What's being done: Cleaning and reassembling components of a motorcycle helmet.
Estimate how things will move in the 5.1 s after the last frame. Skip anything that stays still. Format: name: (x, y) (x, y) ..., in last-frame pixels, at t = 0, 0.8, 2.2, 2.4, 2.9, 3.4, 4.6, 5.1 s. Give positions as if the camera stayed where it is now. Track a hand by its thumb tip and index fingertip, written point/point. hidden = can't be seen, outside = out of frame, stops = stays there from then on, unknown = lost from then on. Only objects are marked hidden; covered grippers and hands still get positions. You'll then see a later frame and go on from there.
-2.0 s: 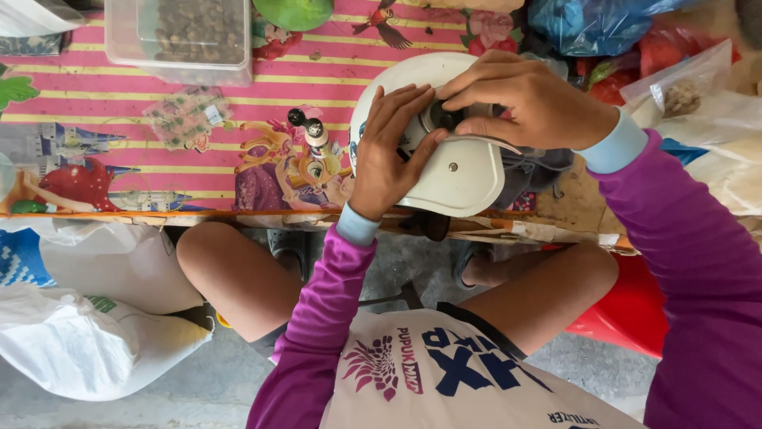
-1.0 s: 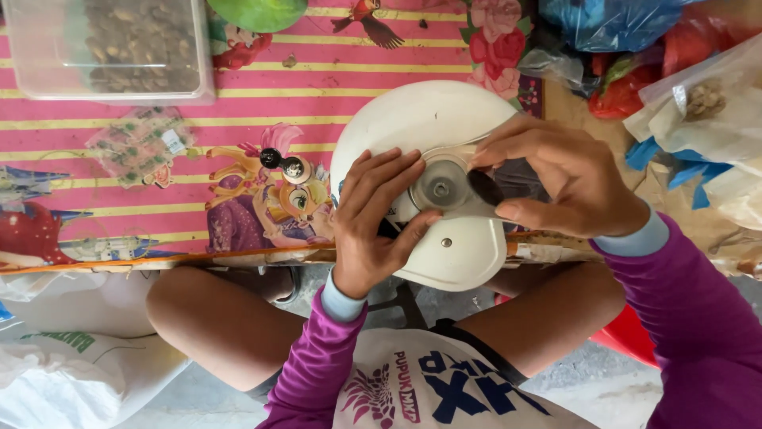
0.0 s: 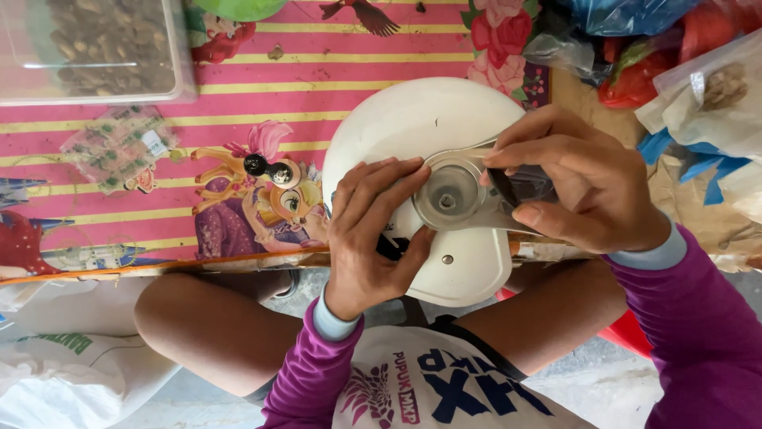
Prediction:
black round visor cap: (502, 188) (495, 195) (514, 195) (503, 199) (486, 182) (484, 269) (457, 192) (453, 195)
right hand: (519, 212)/(501, 157) (508, 225)/(494, 169) (530, 219)/(514, 162) (515, 229)/(503, 168) (501, 205)/(489, 150) (489, 287)/(475, 246) (469, 227)/(457, 166) (468, 227)/(457, 199)

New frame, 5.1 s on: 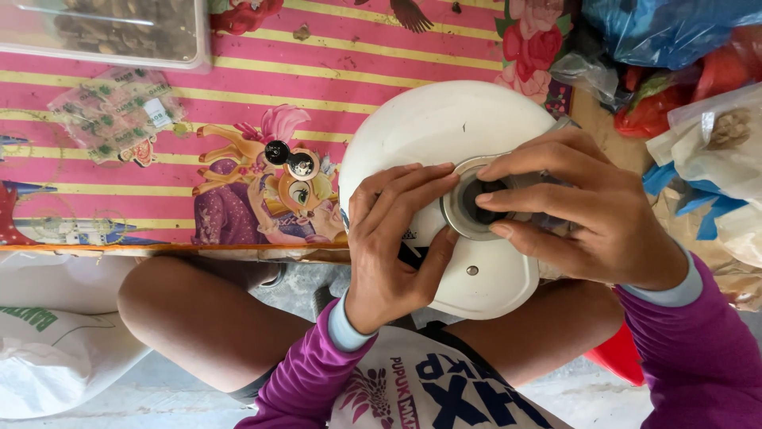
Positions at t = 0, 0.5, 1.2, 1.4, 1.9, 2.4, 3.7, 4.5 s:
black round visor cap: (485, 200) (480, 206) (474, 207) (475, 208) (473, 208) (474, 204) (476, 218) (478, 214)
white motorcycle helmet with clear visor: (450, 195) (451, 198) (450, 202) (452, 202) (452, 206) (453, 216) (453, 234) (461, 239)
left hand: (450, 232)/(450, 176) (447, 234)/(451, 178) (444, 237)/(448, 179) (441, 239)/(448, 181) (461, 242)/(446, 173) (471, 244)/(448, 174) (468, 248)/(451, 187) (467, 254)/(454, 193)
right hand: (496, 235)/(490, 205) (489, 243)/(490, 220) (480, 237)/(487, 216) (482, 234)/(486, 217) (486, 236)/(479, 218) (477, 241)/(488, 206) (478, 242)/(479, 204) (476, 244)/(508, 205)

